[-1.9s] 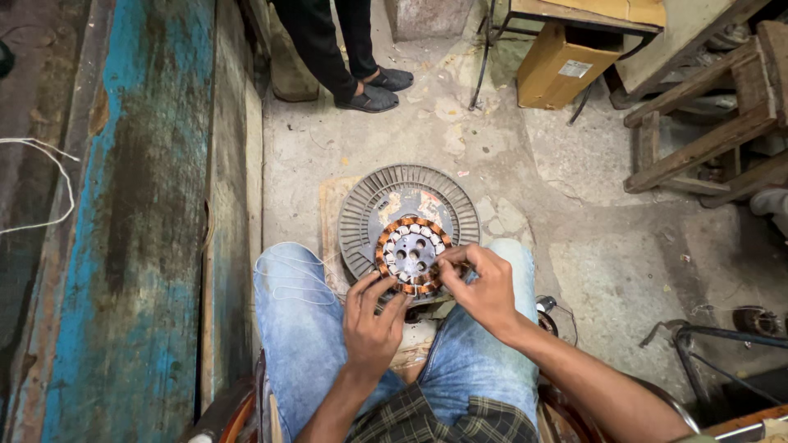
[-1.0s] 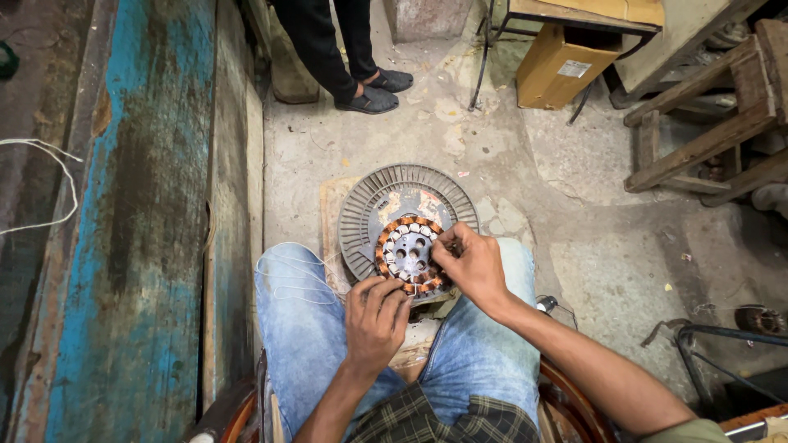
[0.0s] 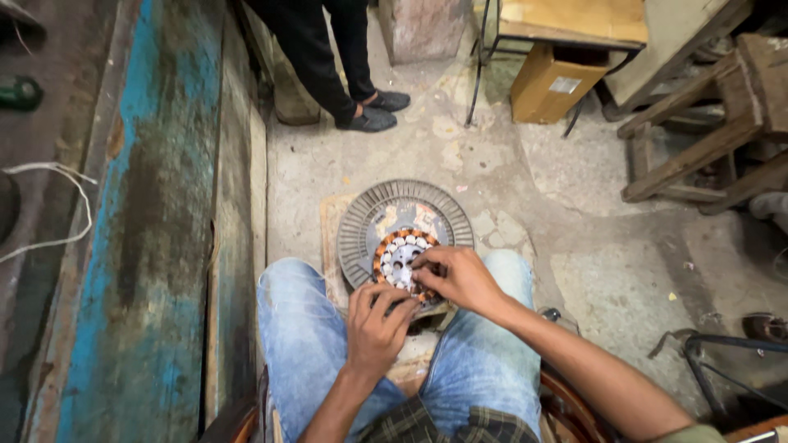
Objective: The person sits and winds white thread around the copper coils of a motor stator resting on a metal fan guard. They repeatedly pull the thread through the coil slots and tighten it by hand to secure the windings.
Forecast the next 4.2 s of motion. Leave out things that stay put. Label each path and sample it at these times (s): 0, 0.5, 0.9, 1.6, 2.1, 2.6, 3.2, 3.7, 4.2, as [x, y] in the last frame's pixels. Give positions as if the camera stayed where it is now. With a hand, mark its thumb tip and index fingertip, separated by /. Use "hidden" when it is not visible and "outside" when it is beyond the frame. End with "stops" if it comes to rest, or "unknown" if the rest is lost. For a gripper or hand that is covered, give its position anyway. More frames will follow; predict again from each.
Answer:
white binding thread: [318, 303] [407, 321] [406, 303] [418, 291] [452, 287] [497, 280] [487, 268] [427, 286] [409, 293]
left hand: [414, 310]/[416, 298] [446, 388]/[453, 380] [408, 342]/[425, 339] [400, 326]/[411, 335] [408, 334]/[416, 340] [403, 341]/[411, 342] [402, 350]/[411, 351] [402, 361]/[413, 359] [388, 318]/[413, 326]
right hand: [418, 275]/[417, 263] [449, 365]/[434, 345] [535, 312]/[537, 298] [499, 330]/[486, 313] [520, 294]/[518, 278] [725, 245]/[740, 227] [754, 239]/[743, 218] [545, 292]/[534, 287] [448, 314]/[440, 294]

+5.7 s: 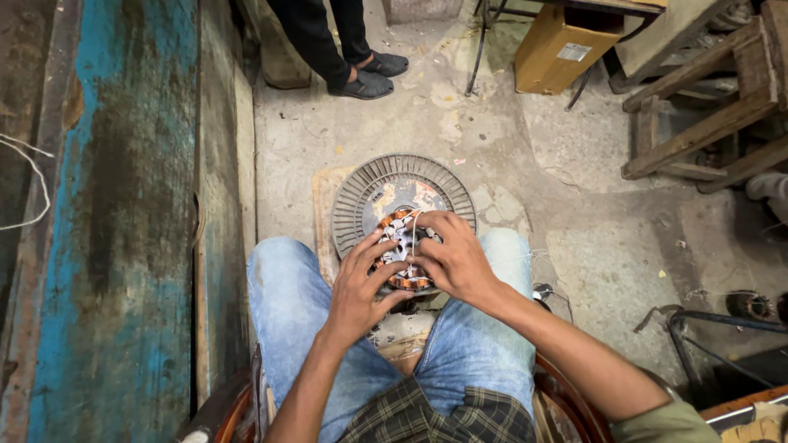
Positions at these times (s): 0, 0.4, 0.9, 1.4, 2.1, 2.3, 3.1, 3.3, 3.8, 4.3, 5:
white binding thread: [414, 236] [408, 229] [408, 236] [443, 301] [423, 299] [414, 299] [407, 297] [413, 302] [467, 311] [429, 311] [363, 266]
left hand: [411, 296]/[403, 265] [408, 297]/[403, 268] [412, 298]/[403, 267] [413, 301]/[401, 274] [409, 299]/[399, 270] [404, 301]/[398, 270] [405, 296]/[400, 270] [410, 311]/[410, 286] [407, 352]/[404, 347] [366, 326]/[358, 296] [354, 316]/[329, 265]
right hand: [413, 261]/[420, 255] [408, 257]/[413, 247] [408, 257]/[417, 250] [479, 336]/[479, 340] [427, 329]/[427, 335] [426, 321]/[434, 315] [405, 347]/[411, 344] [436, 361]/[440, 347] [548, 277]/[539, 275] [482, 320]/[482, 315] [453, 314]/[454, 306]

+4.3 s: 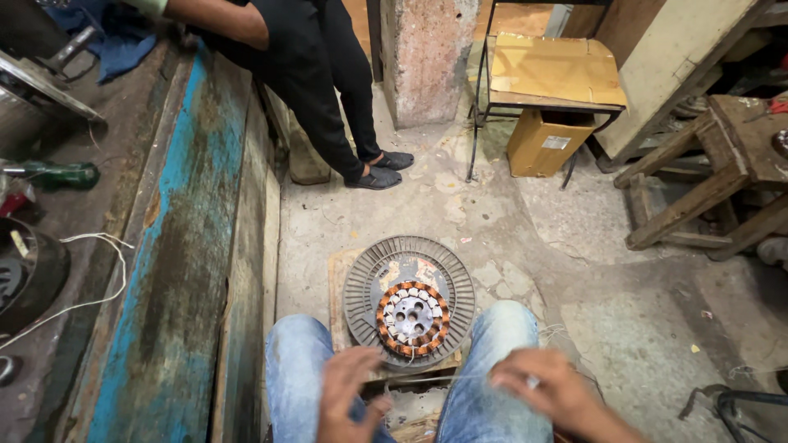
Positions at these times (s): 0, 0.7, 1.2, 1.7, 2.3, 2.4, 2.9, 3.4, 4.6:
white binding thread: [443, 378] [379, 337] [371, 335] [374, 329] [384, 334] [373, 331] [325, 352] [325, 352] [359, 365]
left hand: [385, 398]/[376, 368] [373, 386]/[348, 337] [312, 346]/[284, 325] [275, 348]/[266, 335] [285, 352]/[296, 350] [234, 347]/[249, 343] [412, 405]/[418, 382] [414, 404]/[392, 354] [432, 417]/[430, 394]
right hand: [496, 385]/[495, 380] [467, 380]/[468, 372] [505, 347]/[501, 337] [511, 332]/[511, 326] [523, 328]/[520, 323] [527, 328]/[526, 321] [463, 394]/[462, 385] [469, 394]/[468, 386] [477, 367]/[467, 362]

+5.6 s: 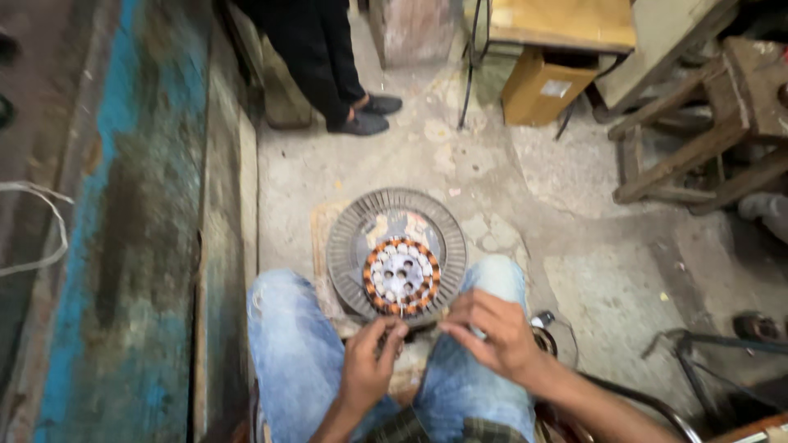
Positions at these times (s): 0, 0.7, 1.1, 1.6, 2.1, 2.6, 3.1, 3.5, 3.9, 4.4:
white binding thread: [419, 322] [307, 295] [306, 300] [301, 301] [304, 301] [408, 344] [440, 295] [416, 303] [443, 299] [431, 304]
left hand: [403, 334]/[402, 331] [407, 328]/[389, 317] [401, 324]/[394, 321] [386, 317]/[378, 315] [405, 322]/[405, 312] [445, 405]/[445, 404] [391, 343]/[401, 346] [412, 350]/[413, 353] [387, 346]/[393, 348] [398, 353]/[406, 354]
right hand: [448, 333]/[451, 322] [440, 278]/[444, 275] [434, 278]/[439, 277] [429, 264]/[435, 265] [415, 286]/[418, 279] [426, 383]/[414, 367] [696, 234]/[670, 227] [512, 291]/[517, 256] [695, 251]/[699, 234] [541, 314]/[532, 308]

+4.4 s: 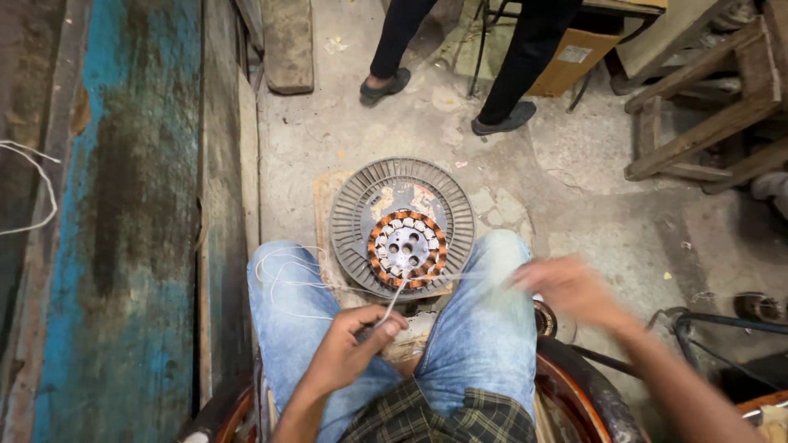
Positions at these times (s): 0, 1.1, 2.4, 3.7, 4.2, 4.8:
white binding thread: [431, 278] [450, 267] [412, 255] [404, 242] [436, 285] [468, 276]
left hand: [396, 327]/[404, 328] [390, 332]/[402, 332] [381, 243]/[375, 224] [406, 300]/[397, 268] [403, 300]/[394, 276] [404, 300]/[398, 275]
right hand: [542, 292]/[533, 286] [483, 295]/[482, 259] [415, 296]/[416, 286] [405, 249]/[413, 244] [464, 305]/[469, 294] [514, 276]/[521, 238]

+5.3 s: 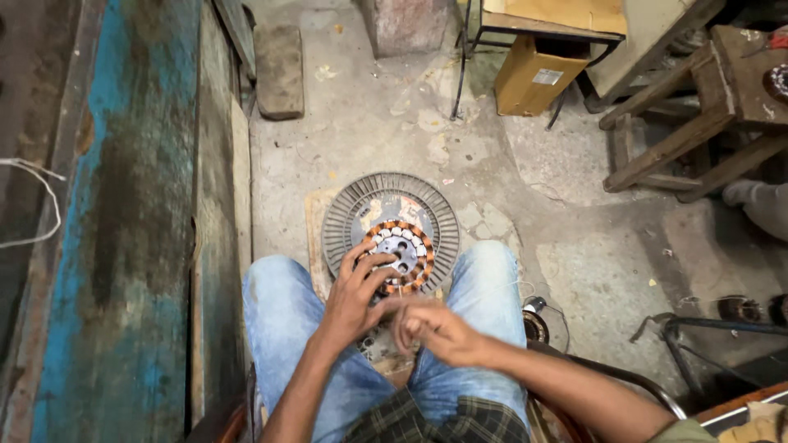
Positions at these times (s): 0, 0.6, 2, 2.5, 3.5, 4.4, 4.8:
white binding thread: [400, 302] [401, 315] [387, 266] [349, 269] [344, 264] [305, 277] [354, 274]
left hand: [399, 297]/[394, 271] [406, 322]/[413, 294] [352, 315]/[321, 274] [260, 280]/[211, 263] [219, 285]/[233, 278] [410, 323]/[401, 300] [230, 297]/[254, 320]
right hand: [403, 317]/[407, 332] [425, 384]/[440, 373] [466, 315]/[463, 308] [477, 275]/[474, 269] [479, 257]/[474, 253] [436, 320]/[430, 311] [490, 253]/[488, 247]

